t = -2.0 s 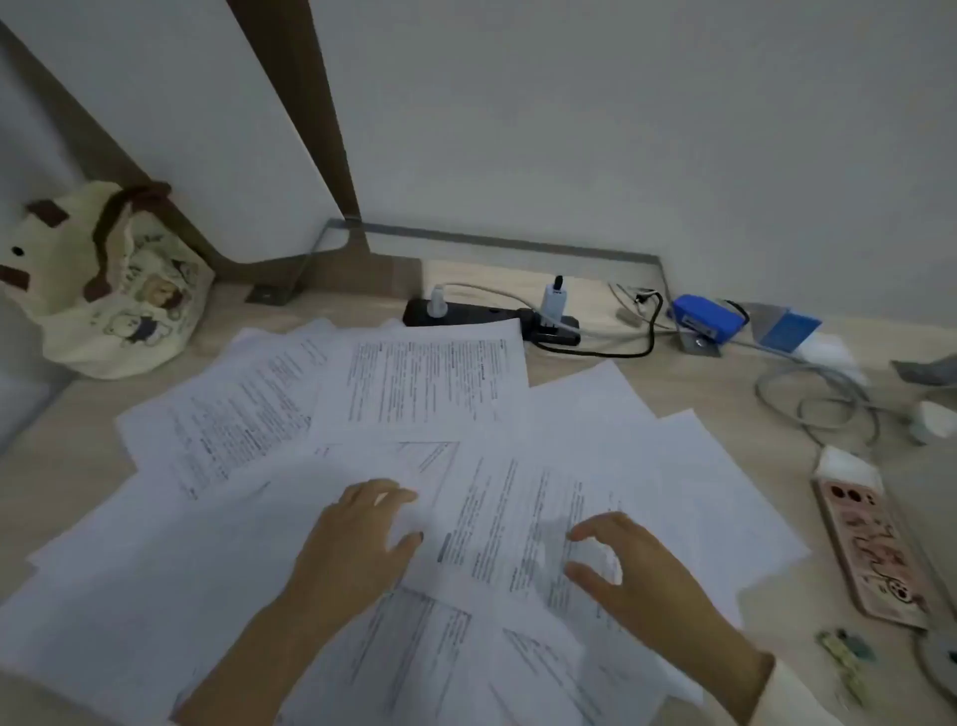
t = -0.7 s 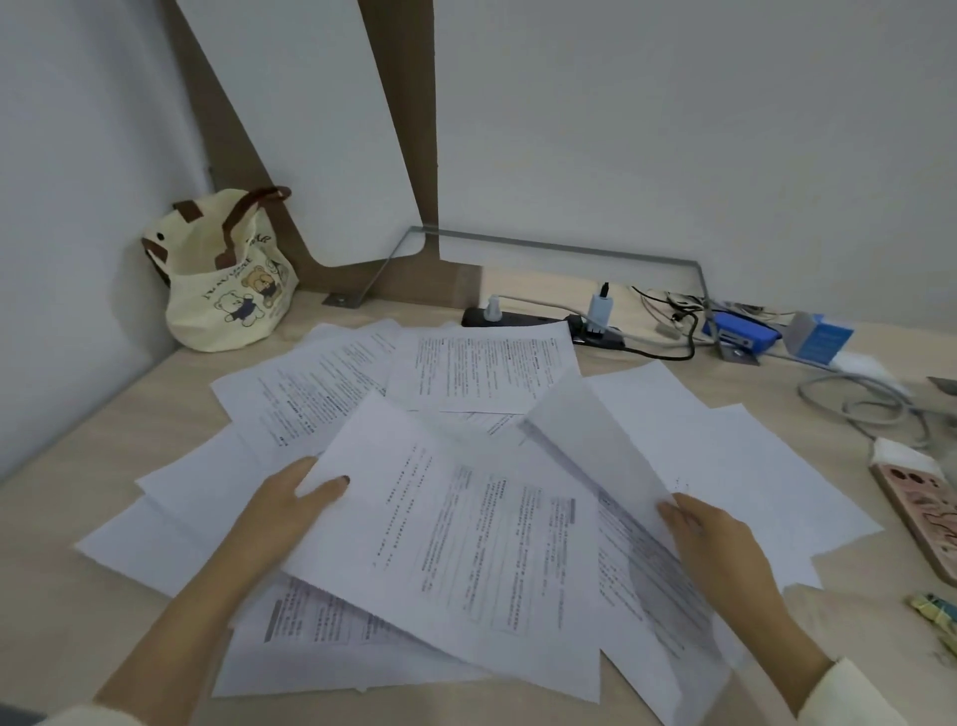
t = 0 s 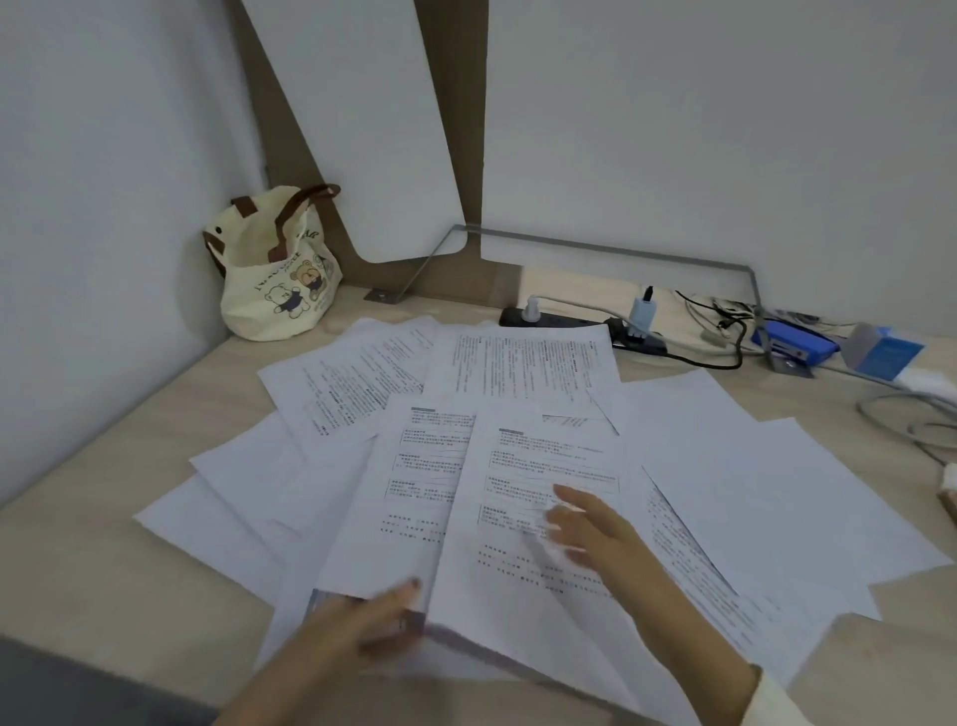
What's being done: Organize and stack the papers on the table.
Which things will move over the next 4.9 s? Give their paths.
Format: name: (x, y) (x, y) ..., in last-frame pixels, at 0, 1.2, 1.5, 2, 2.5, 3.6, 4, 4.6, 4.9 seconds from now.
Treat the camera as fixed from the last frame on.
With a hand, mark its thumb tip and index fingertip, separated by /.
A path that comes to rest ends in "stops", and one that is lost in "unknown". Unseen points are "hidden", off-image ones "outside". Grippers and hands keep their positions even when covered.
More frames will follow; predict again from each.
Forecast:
printed sheet with boxed text: (411, 494) (435, 464) (439, 466) (424, 480) (430, 467) (423, 467) hidden hidden hidden
printed sheet with boxed text: (531, 531) (527, 553) (522, 556) (464, 591) (532, 717) (528, 709) hidden hidden hidden
printed sheet with boxed text: (718, 486) (719, 475) (662, 459) (566, 539) (527, 532) (508, 527) (456, 519) hidden hidden
densely printed sheet: (703, 576) (703, 576) (703, 576) (703, 576) (703, 576) (760, 439) (638, 449) (536, 565) (530, 544)
left hand: (442, 603)/(424, 554) (442, 551)/(436, 536) (439, 563)/(435, 534) (435, 555)/(432, 534) (455, 561)/(442, 534) (446, 564)/(442, 533) (441, 560)/(451, 552) (452, 548)/(465, 514) (444, 549)/(459, 517)
right hand: (551, 503)/(543, 479) (716, 538)/(705, 487) (733, 498)/(695, 490) (718, 603)/(694, 584) (683, 591)/(673, 578) (831, 466)/(797, 443) (734, 465)/(716, 456) (636, 542)/(645, 505) (667, 555)/(710, 509)

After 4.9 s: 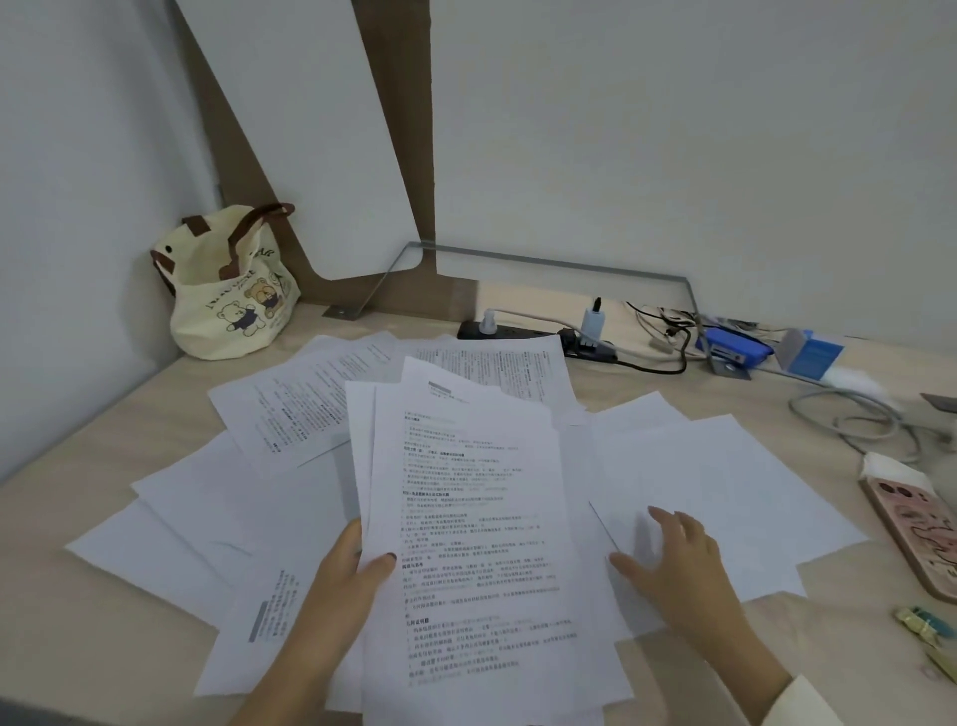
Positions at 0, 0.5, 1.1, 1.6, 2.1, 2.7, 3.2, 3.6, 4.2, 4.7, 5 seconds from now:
densely printed sheet: (478, 546) (499, 571) (433, 561) hidden hidden hidden hidden hidden hidden hidden hidden
printed sheet with boxed text: (718, 494) (690, 514) (618, 507) (508, 566) (485, 561) (493, 574) (497, 583) (495, 584) (404, 630) hidden hidden
printed sheet with boxed text: hidden hidden hidden (712, 516) (712, 516) (680, 518) (692, 521) (774, 456) (553, 544) (501, 577) (513, 564)
left hand: (393, 556)/(406, 523) (406, 566)/(408, 541) (409, 564)/(410, 539) (415, 525)/(414, 540) (412, 559)/(410, 535) (416, 564)/(411, 542) (418, 569)/(418, 549) (417, 570)/(416, 548) (424, 567)/(429, 543) (415, 574)/(411, 545) (433, 553)/(441, 533)
right hand: (612, 550)/(652, 504) (721, 514)/(742, 553) (723, 407)/(689, 403) (591, 435)/(598, 462) (611, 464)/(606, 444) (725, 555)/(748, 559) (708, 588)/(687, 570) (851, 441)/(815, 429) (640, 441)/(619, 422) (593, 481)/(594, 465) (729, 510)/(793, 514)

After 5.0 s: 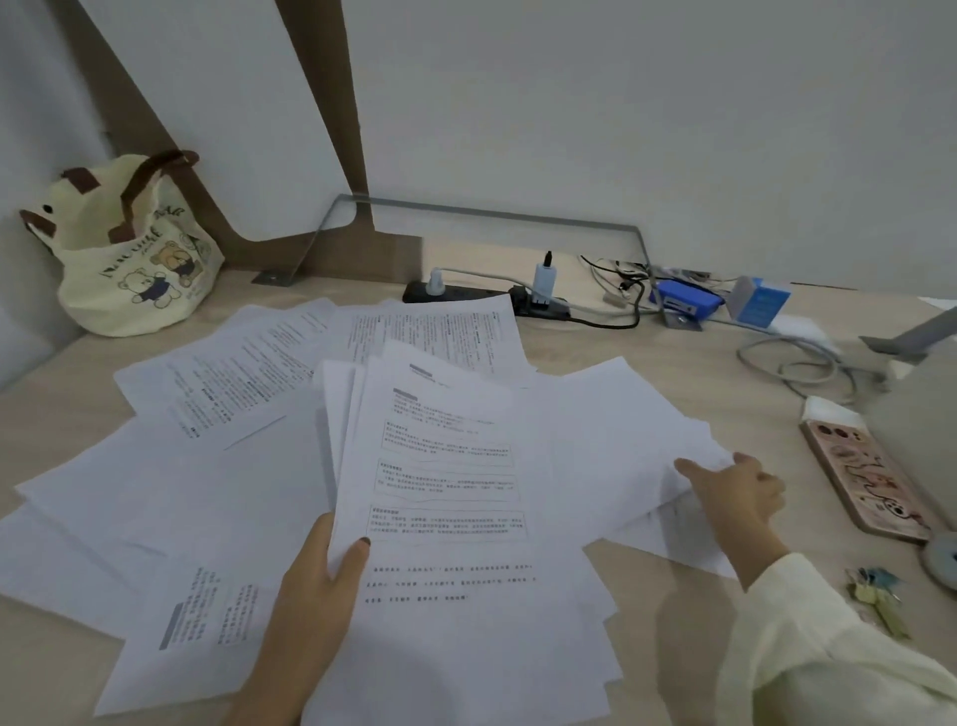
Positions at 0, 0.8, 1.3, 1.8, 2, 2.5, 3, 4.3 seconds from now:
printed sheet with boxed text: (449, 539) (477, 529) (487, 532) hidden hidden hidden hidden hidden
densely printed sheet: (621, 442) (753, 423) (762, 276) (529, 530) (572, 472) (706, 452) (574, 521) (475, 503)
densely printed sheet: (680, 531) (725, 519) (865, 405) (419, 574) (492, 554) (487, 541) (427, 575) hidden
left hand: (366, 533)/(374, 511) (392, 527)/(396, 504) (396, 526)/(402, 508) (376, 500)/(385, 505) (393, 533)/(399, 517) (398, 537)/(398, 513) (371, 538)/(380, 512) (370, 467)/(362, 425)
right hand: (675, 463)/(737, 463) (751, 450)/(756, 448) (758, 348)/(761, 393) (621, 576)/(581, 584) (651, 495)/(640, 510) (713, 515)/(704, 483) (640, 549)/(615, 532) (554, 432)/(572, 413)

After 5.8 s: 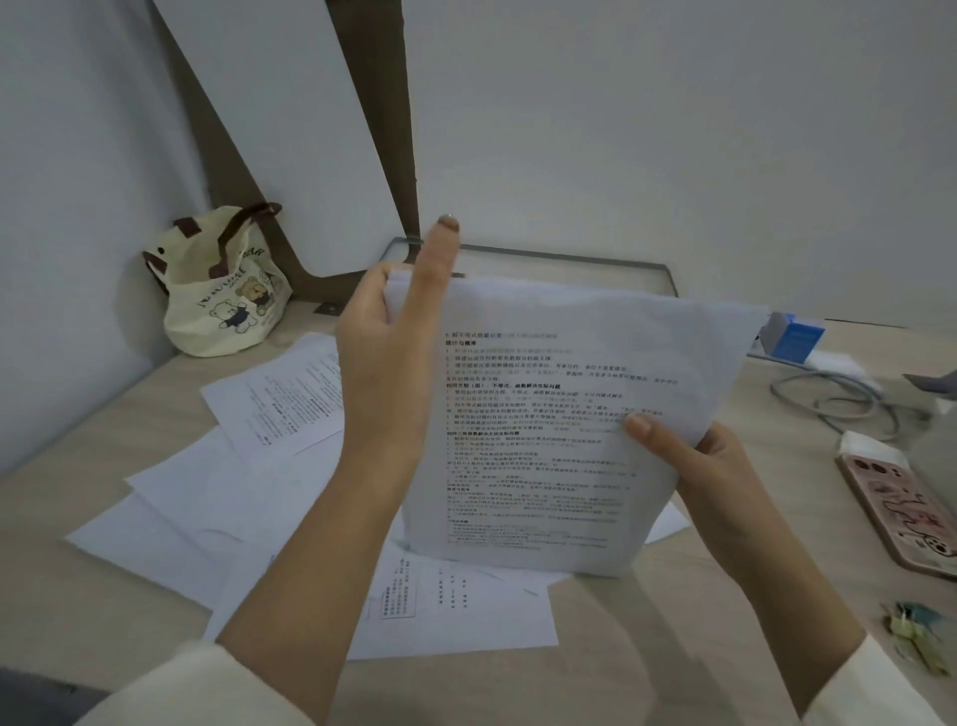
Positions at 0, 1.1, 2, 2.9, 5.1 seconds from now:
densely printed sheet: (546, 434) (627, 473) (742, 573) (712, 519) (712, 519)
densely printed sheet: (459, 369) (459, 369) (459, 369) (459, 369) (447, 502)
densely printed sheet: (284, 400) (284, 400) (284, 400) (284, 400) (289, 612)
left hand: (457, 236)/(444, 303) (546, 459)/(547, 442) (672, 542)/(677, 525) (352, 432)/(344, 415) (256, 521)/(274, 508)
right hand: (635, 424)/(615, 405) (729, 484)/(707, 478) (808, 577)/(834, 540) (459, 429)/(477, 409) (515, 476)/(517, 458)

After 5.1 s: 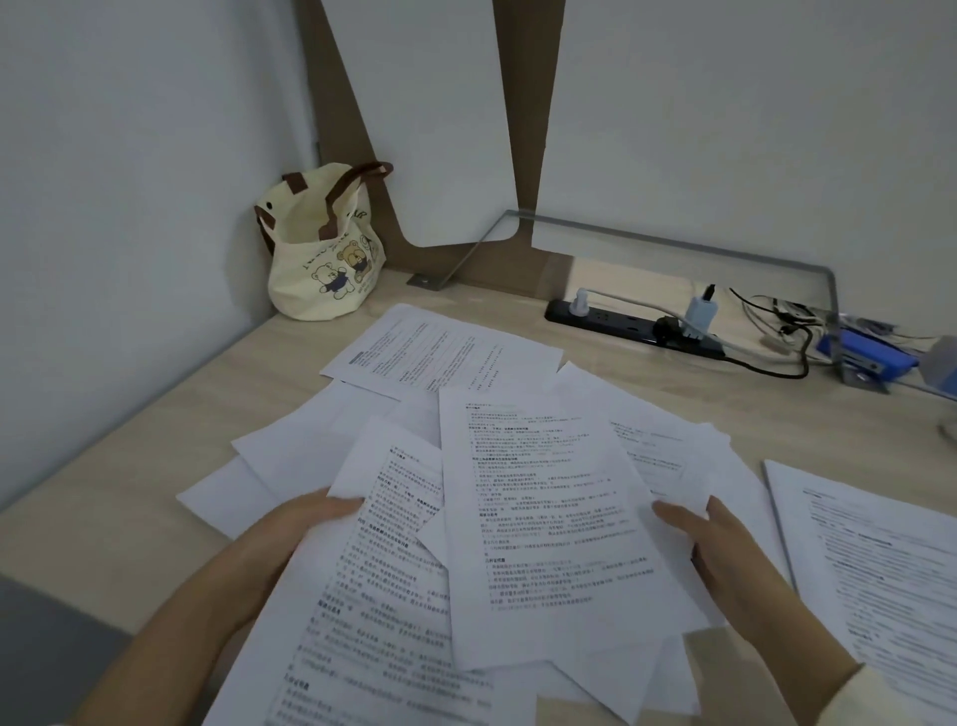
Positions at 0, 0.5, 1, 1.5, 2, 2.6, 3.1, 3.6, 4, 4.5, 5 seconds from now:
densely printed sheet: (561, 516) (585, 438) (573, 477) (561, 516) (548, 555) (380, 507) (372, 499) (379, 508) (370, 558) hidden hidden
densely printed sheet: (374, 599) (520, 559) (499, 577) (507, 589) (424, 544) hidden hidden hidden hidden hidden hidden
printed sheet with boxed text: (444, 359) (444, 359) (444, 359) (444, 359) (444, 359) (444, 359) (435, 356) (462, 350) (355, 421) (356, 498) (460, 337)
left hand: (360, 508)/(379, 497) (398, 477)/(419, 476) (402, 480)/(423, 475) (402, 477)/(420, 469) (436, 496)/(438, 479) (294, 479)/(297, 451) (285, 483)/(288, 454) (288, 486)/(294, 459) (285, 477)/(296, 458) (293, 471)/(290, 427) (323, 371)/(335, 322)
right hand: (652, 504)/(649, 481) (621, 519)/(645, 463) (562, 522)/(584, 490) (574, 529)/(602, 547) (636, 533)/(617, 525) (499, 430)/(506, 414) (518, 397)/(524, 408) (527, 363)/(537, 337) (432, 474)/(421, 493) (441, 510)/(419, 526) (561, 402)/(546, 365)

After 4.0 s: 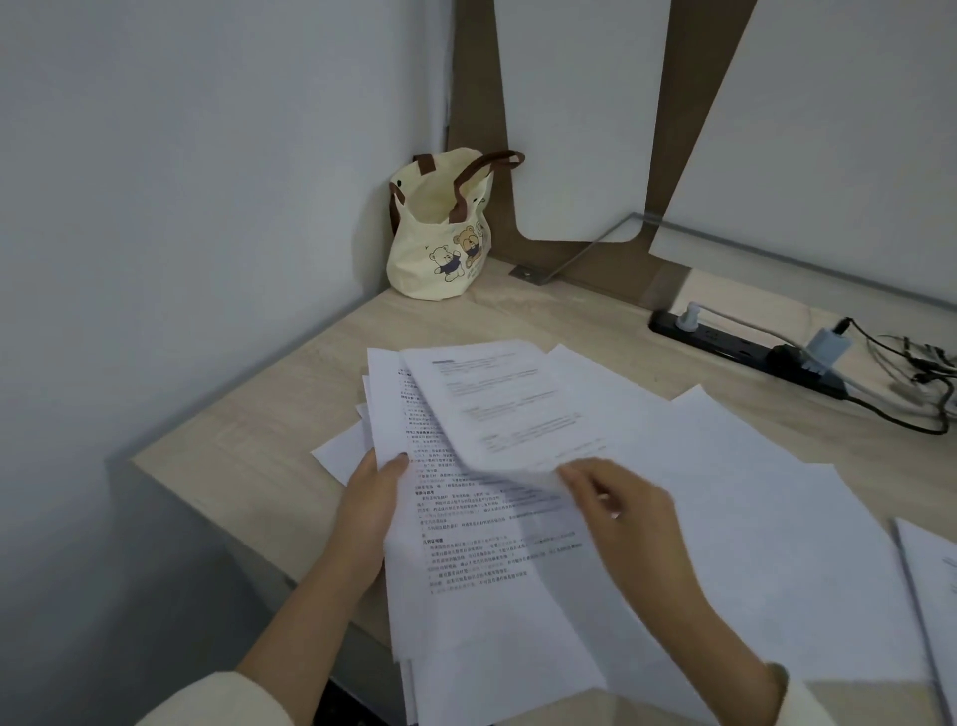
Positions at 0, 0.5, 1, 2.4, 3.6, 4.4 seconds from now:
printed sheet with boxed text: (501, 407) (483, 480) (638, 341) outside outside outside
left hand: (411, 447)/(417, 431) (433, 444)/(430, 401) (520, 358)/(535, 312) (910, 583)/(911, 565) (956, 708)/(922, 616) (564, 559)/(550, 566)
right hand: (564, 471)/(556, 488) (569, 508)/(548, 520) (734, 423)/(716, 383) outside outside (667, 567)/(667, 502)

